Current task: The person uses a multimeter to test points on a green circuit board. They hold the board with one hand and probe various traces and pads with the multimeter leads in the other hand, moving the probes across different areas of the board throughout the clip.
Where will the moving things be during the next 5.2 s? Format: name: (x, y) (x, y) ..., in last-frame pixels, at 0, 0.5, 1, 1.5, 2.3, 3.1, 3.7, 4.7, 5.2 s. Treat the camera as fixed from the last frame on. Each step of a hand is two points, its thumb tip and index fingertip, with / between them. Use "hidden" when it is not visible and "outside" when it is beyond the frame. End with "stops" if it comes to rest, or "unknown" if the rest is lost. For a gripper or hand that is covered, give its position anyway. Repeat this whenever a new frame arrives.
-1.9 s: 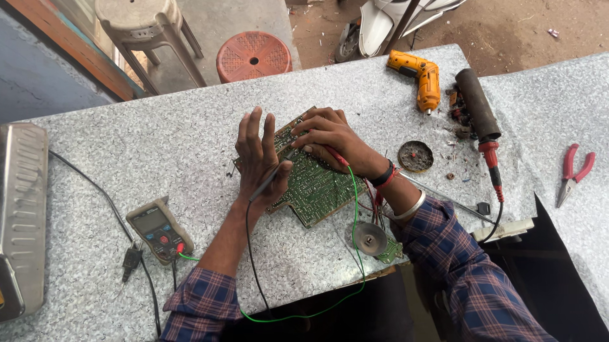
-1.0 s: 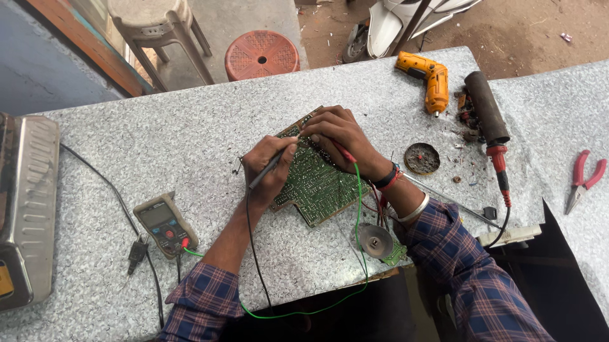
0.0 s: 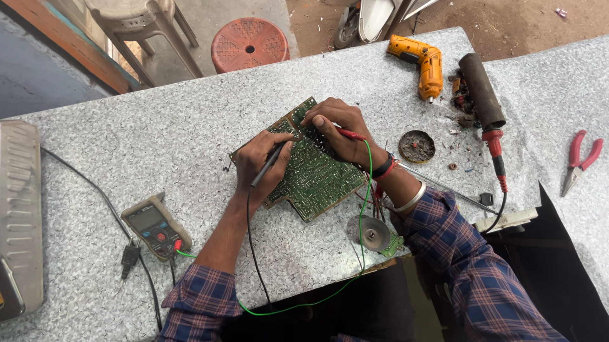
right hand: (315, 118)/(307, 124) (318, 118)/(307, 126) (319, 118)/(308, 127) (320, 113)/(307, 123) (334, 125)/(303, 119) (336, 130)/(299, 124) (337, 117)/(308, 95) (338, 121)/(310, 88) (339, 117)/(307, 92)

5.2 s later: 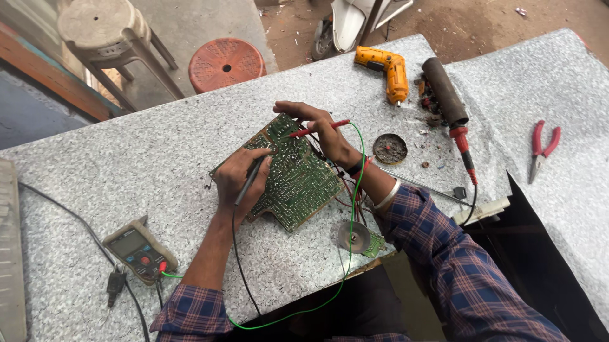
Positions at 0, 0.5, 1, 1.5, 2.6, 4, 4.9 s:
red multimeter probe with green lead: (319, 128) (321, 128) (319, 126) (319, 123) (314, 127) (308, 131) (307, 132)
right hand: (309, 124)/(279, 104) (315, 120)/(282, 103) (313, 119)/(280, 103) (315, 115)/(281, 99) (307, 122)/(275, 109) (303, 126)/(273, 124) (302, 126)/(273, 130)

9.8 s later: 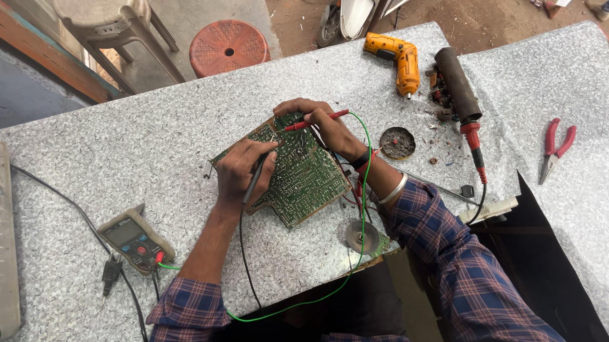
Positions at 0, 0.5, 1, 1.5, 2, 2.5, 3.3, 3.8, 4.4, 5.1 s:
red multimeter probe with green lead: (316, 121) (316, 120) (315, 120) (314, 121) (314, 120) (314, 122) (320, 117) (307, 126) (311, 138) (313, 105)
black multimeter probe: (254, 179) (254, 178) (253, 179) (252, 180) (253, 179) (252, 180) (253, 180) (249, 167) (243, 167) (250, 168)
left hand: (273, 152)/(275, 144) (273, 153)/(275, 145) (272, 152)/(275, 145) (271, 152)/(273, 146) (271, 152)/(274, 146) (271, 154)/(273, 146) (271, 154)/(271, 141) (266, 150)/(259, 133) (261, 145)/(258, 131) (266, 149)/(259, 138)

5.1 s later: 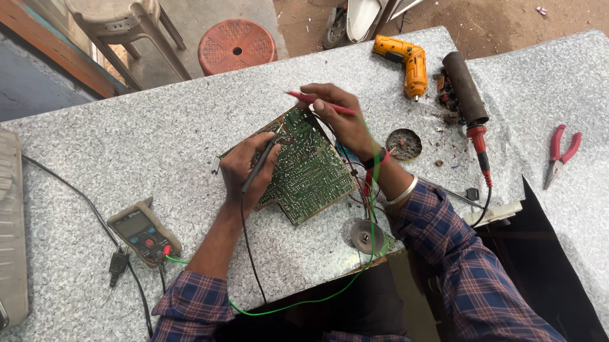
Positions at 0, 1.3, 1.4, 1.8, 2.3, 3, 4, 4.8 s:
red multimeter probe with green lead: (324, 104) (308, 135) (308, 135) (310, 133) (307, 132) (304, 133) (307, 134) (350, 85)
black multimeter probe: (260, 164) (246, 169) (248, 168) (257, 167) (261, 166) (265, 173) (265, 173) (235, 163)
left hand: (277, 146)/(270, 135) (273, 146)/(266, 160) (276, 147)/(266, 158) (283, 152)/(272, 149) (286, 154)/(278, 144) (287, 155)/(279, 149) (288, 154)/(280, 149) (259, 143)/(252, 141)
right hand: (317, 102)/(306, 91) (290, 151)/(299, 142) (290, 151)/(299, 142) (295, 147)/(300, 137) (293, 147)/(291, 135) (293, 147)/(289, 136) (294, 147)/(289, 136) (367, 82)/(342, 68)

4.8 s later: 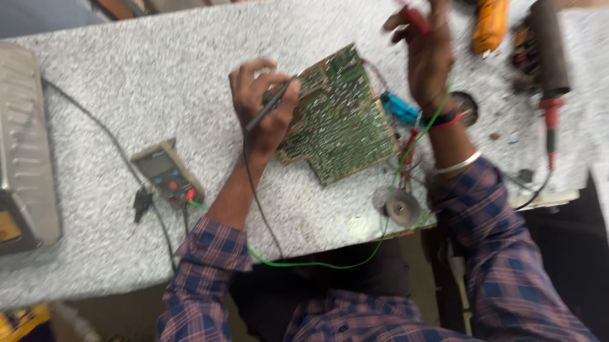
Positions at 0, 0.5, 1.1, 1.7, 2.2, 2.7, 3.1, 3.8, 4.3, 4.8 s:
red multimeter probe with green lead: (419, 23) (399, 63) (383, 83) (371, 90) (368, 94) (364, 90) (369, 80) (399, 56) (403, 61) (400, 55)
black multimeter probe: (268, 106) (274, 105) (294, 130) (308, 140) (306, 145) (304, 146) (297, 140) (253, 113) (256, 115) (260, 115)
green circuit board: (328, 116) (331, 119) (327, 118) (328, 121) (328, 121) (327, 121) (318, 126) stops
left hand: (297, 86)/(290, 83) (300, 88)/(294, 82) (318, 92)/(323, 75) (327, 104)/(321, 94) (327, 106)/(321, 95) (327, 103)/(321, 94) (312, 94)/(305, 88) (260, 79)/(272, 82) (278, 83)/(279, 102) (283, 84)/(285, 99)
right hand: (442, 20)/outside (373, 55)/(369, 47) (354, 93)/(354, 82) (345, 108)/(343, 94) (340, 110)/(341, 96) (337, 109)/(337, 95) (344, 88)/(343, 79) (381, 49)/(364, 52) (378, 58)/(365, 64) (376, 52)/(361, 63)

